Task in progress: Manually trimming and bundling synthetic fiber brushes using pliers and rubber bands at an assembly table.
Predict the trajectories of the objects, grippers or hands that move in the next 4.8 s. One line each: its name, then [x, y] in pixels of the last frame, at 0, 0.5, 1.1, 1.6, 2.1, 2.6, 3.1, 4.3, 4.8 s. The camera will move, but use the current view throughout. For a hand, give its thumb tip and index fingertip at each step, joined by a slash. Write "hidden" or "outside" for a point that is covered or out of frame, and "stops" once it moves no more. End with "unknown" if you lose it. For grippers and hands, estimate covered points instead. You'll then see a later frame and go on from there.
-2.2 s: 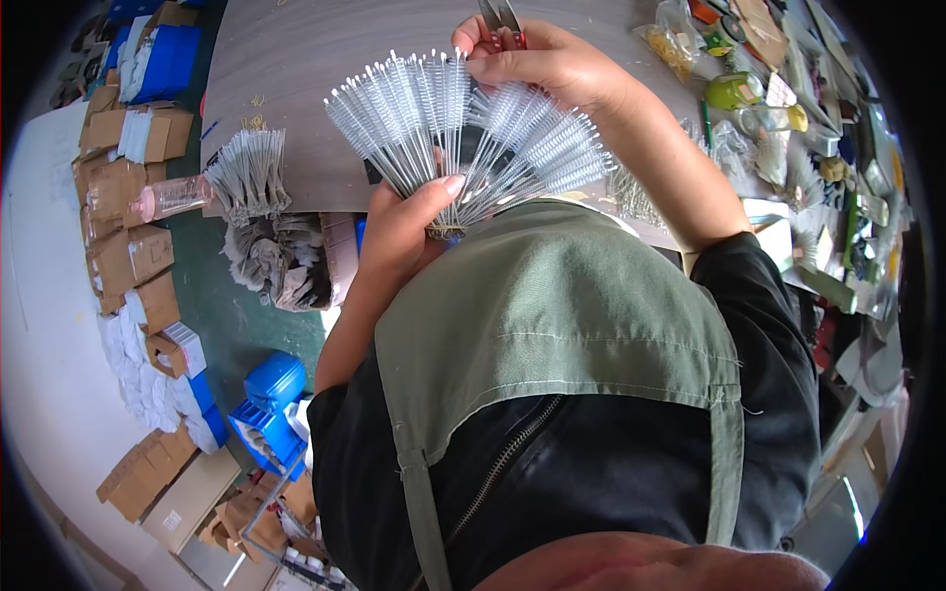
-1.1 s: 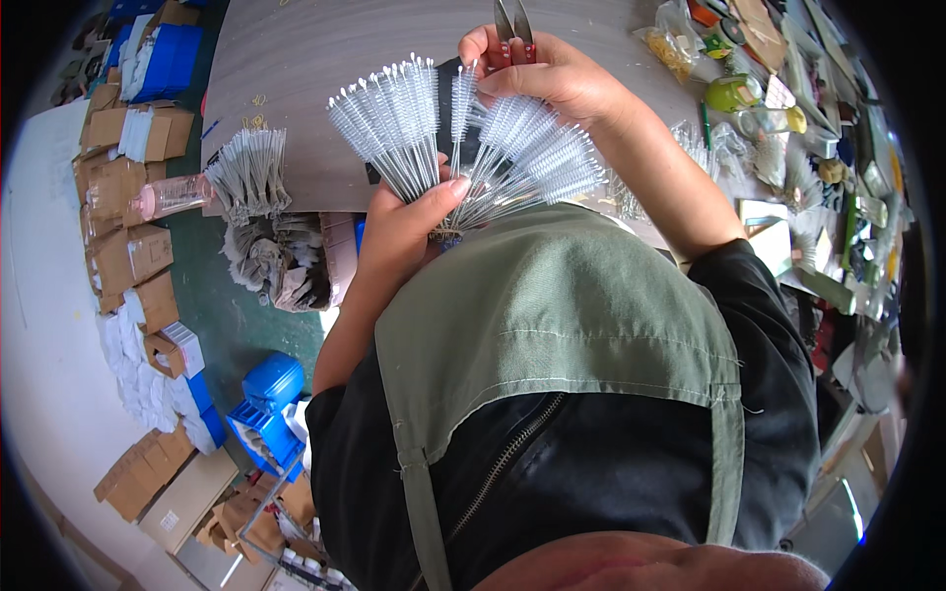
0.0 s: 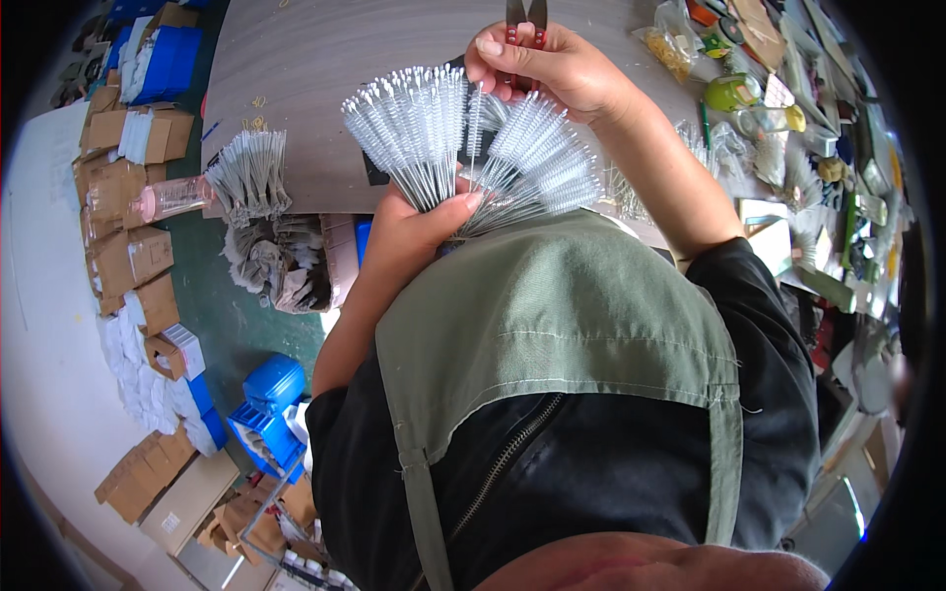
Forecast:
fanned bundle of white wire brushes: [469, 154] [472, 155] [470, 156] [466, 148] [465, 136] [471, 134] [471, 133] [467, 136] [462, 143]
red-handled thread snips: [525, 27] [514, 38] [523, 40] [520, 25] [525, 15] [519, 5] [527, 17] [521, 27] [516, 39]
left hand: [473, 198]/[464, 178] [474, 196]/[470, 172] [465, 192]/[467, 167] [468, 185]/[464, 162] [455, 167]/[461, 150] [469, 171]/[471, 153] [458, 161]/[464, 148] [454, 163]/[452, 144] [440, 179]/[430, 157]
right hand: [480, 46]/[481, 75] [472, 100]/[478, 85] [475, 77]/[472, 74] [485, 60]/[478, 60] [488, 62]/[479, 47] [475, 48]/[480, 51] [481, 51]/[476, 56] [488, 67]/[473, 63] [471, 84]/[482, 80]

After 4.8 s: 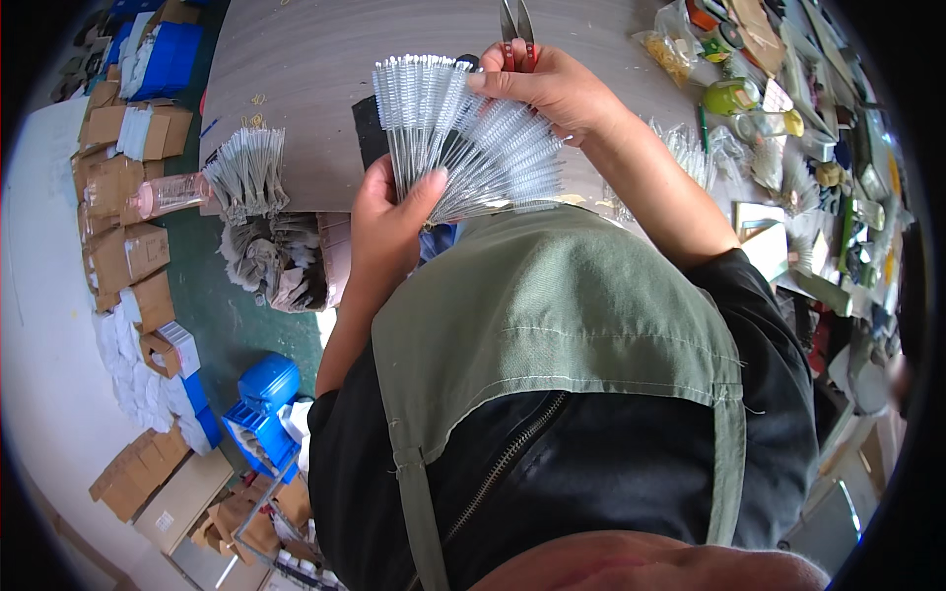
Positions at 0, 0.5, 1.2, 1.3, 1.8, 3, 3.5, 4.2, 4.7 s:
red-handled thread snips: [517, 40] [524, 52] [537, 51] [531, 47] [524, 13] [530, 41] [519, 17] [517, 34] [506, 29]
left hand: [439, 178]/[429, 156] [428, 166]/[424, 157] [423, 152]/[417, 147] [426, 153]/[420, 148] [437, 155]/[429, 145] [433, 153]/[431, 149] [445, 152]/[441, 150] [438, 148]/[445, 151] [436, 153]/[438, 154]
right hand: [471, 84]/[483, 80] [476, 87]/[484, 87] [488, 81]/[495, 85] [484, 80]/[494, 86] [490, 45]/[489, 47] [492, 68]/[478, 65] [475, 57]/[475, 53] [472, 59]/[493, 69] [479, 68]/[466, 54]

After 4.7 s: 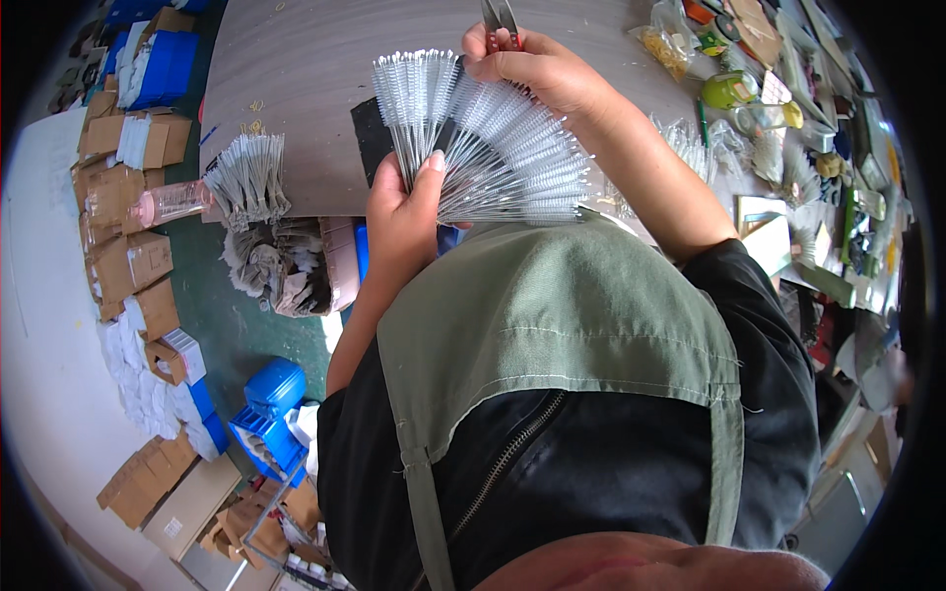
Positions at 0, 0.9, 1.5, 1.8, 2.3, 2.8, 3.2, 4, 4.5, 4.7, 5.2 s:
fanned bundle of white wire brushes: [475, 143] [473, 142] [481, 142] [476, 141] [477, 138] [455, 129] [456, 120] [459, 120] [451, 125] [460, 124] [466, 125]
red-handled thread snips: [501, 30] [512, 32] [507, 7] [498, 20] [507, 18] [522, 104] [485, 151] [481, 147] [534, 49] [538, 52] [550, 47]
right hand: [476, 70]/[462, 55] [474, 73]/[466, 59] [466, 27]/[475, 47] [459, 66]/[456, 57] [467, 60]/[462, 55] [526, 71]/[488, 123] [486, 126]/[478, 184] [486, 119]/[477, 176] [519, 81]/[498, 101] [506, 89]/[503, 66] [505, 84]/[504, 74]

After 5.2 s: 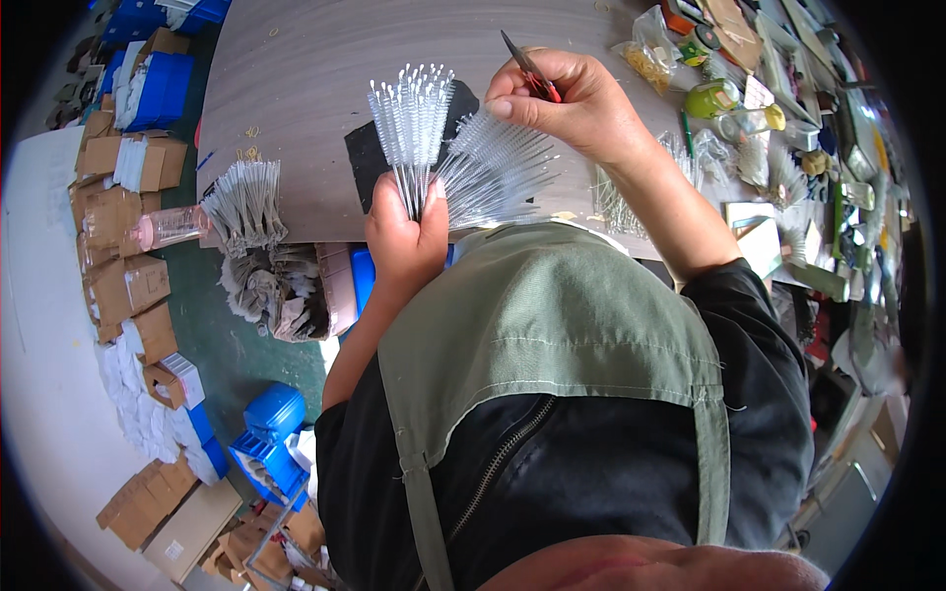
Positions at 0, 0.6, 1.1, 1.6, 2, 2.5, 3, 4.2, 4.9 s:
fanned bundle of white wire brushes: [455, 152] [476, 160] [473, 171] [472, 173] [470, 175] [472, 178] [473, 181] stops
red-handled thread snips: [532, 74] [480, 55] [474, 62] [482, 69] [481, 71] [482, 74] [487, 79] [491, 78] [503, 81]
left hand: [439, 186]/[418, 182] [447, 182]/[441, 172] [451, 187]/[446, 183] [440, 192]/[450, 184] [446, 196]/[453, 193] [446, 201]/[452, 193] [453, 200]/[453, 196] [435, 188]/[451, 189] [439, 191]/[452, 190]
right hand: [491, 112]/[490, 102] [445, 80]/[452, 71] [449, 108]/[446, 90] [454, 111]/[463, 107] [450, 114]/[459, 110] [454, 118]/[460, 113] [460, 119]/[449, 106] [459, 111]/[470, 112] [468, 116]/[471, 109]

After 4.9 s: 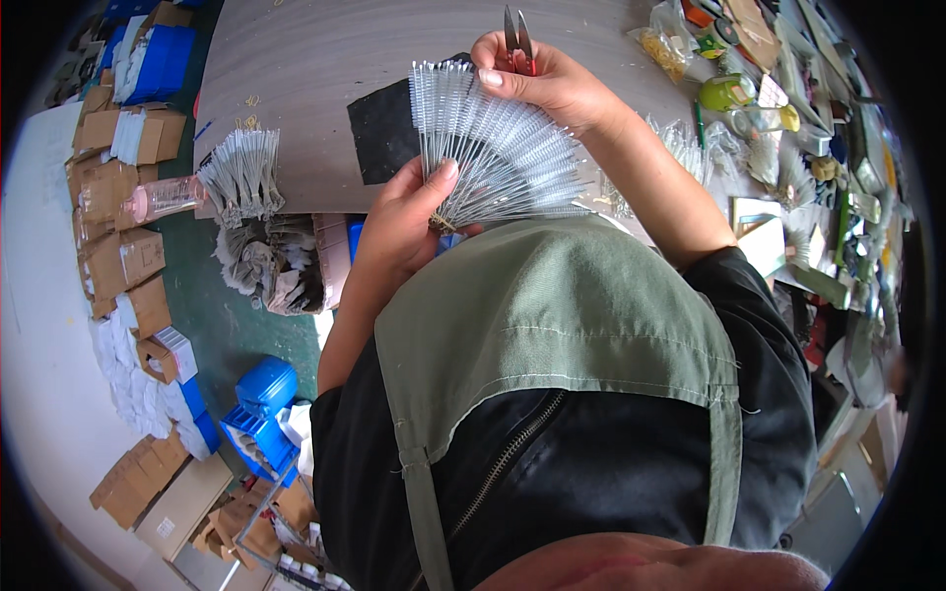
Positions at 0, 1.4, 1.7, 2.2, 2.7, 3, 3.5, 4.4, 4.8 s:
fanned bundle of white wire brushes: [489, 149] [493, 145] [497, 146] [509, 145] [497, 143] [503, 144] [505, 149] [517, 150] [522, 153]
red-handled thread snips: [520, 50] [513, 34] [511, 36] [493, 17] [507, 25] [508, 26] [504, 28] [500, 21] [494, 20]
left hand: [445, 161]/[459, 160] [438, 152]/[460, 155] [440, 154]/[458, 157] [466, 161]/[468, 158] [440, 146]/[457, 148] [446, 143]/[465, 145] [444, 149]/[471, 152] [458, 157]/[477, 160] [464, 158]/[481, 161]
right hand: [482, 83]/[485, 77] [478, 75]/[475, 65] [488, 84]/[477, 72] [459, 41]/[467, 49] [478, 69]/[468, 62] [471, 63]/[463, 56] [468, 68]/[472, 65] [466, 72]/[456, 62] [460, 76]/[442, 70]

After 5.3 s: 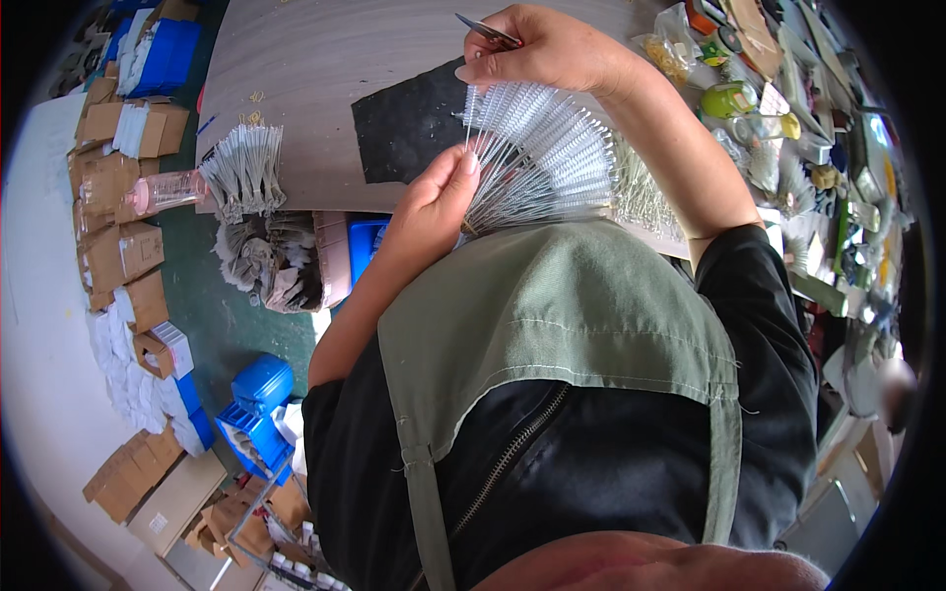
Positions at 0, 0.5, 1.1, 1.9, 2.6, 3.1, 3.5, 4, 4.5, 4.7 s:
red-handled thread snips: [494, 34] [491, 30] [457, 41] [493, 123] [502, 123] stops
right hand: [463, 76]/[480, 83] [456, 82]/[468, 82] [468, 65]/[486, 62] [509, 139]/[512, 95] [519, 135]/[530, 107] [522, 139]/[533, 109] stops

